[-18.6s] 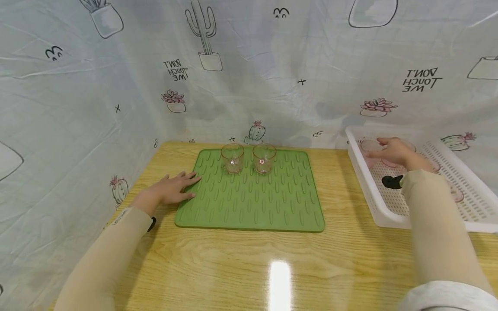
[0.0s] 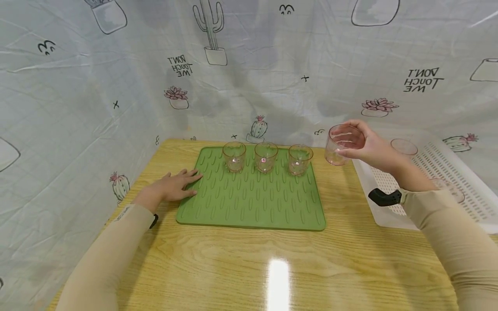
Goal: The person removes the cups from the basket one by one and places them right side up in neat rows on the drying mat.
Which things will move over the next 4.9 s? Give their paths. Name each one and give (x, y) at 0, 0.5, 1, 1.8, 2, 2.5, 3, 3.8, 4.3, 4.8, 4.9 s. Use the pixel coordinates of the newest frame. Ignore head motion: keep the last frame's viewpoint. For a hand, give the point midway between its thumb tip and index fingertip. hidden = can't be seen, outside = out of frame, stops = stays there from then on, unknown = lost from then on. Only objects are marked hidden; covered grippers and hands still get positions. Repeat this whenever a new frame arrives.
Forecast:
clear pink cup: (342, 145) (323, 152) (296, 166) (260, 176) (250, 179) (236, 184) (228, 186) stops
right hand: (337, 140) (317, 148) (290, 162) (253, 174) (242, 177) (228, 180) (221, 183) (219, 182) (220, 183) stops

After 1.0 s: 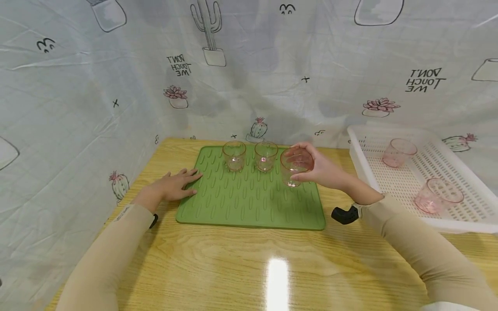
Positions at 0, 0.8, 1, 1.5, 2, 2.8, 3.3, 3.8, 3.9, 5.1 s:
clear pink cup: (296, 167) (260, 176) (249, 180) (235, 185) (228, 187) stops
right hand: (290, 163) (253, 174) (242, 178) (227, 181) (221, 183) (219, 183) (220, 183) (221, 181) (222, 180) (240, 159)

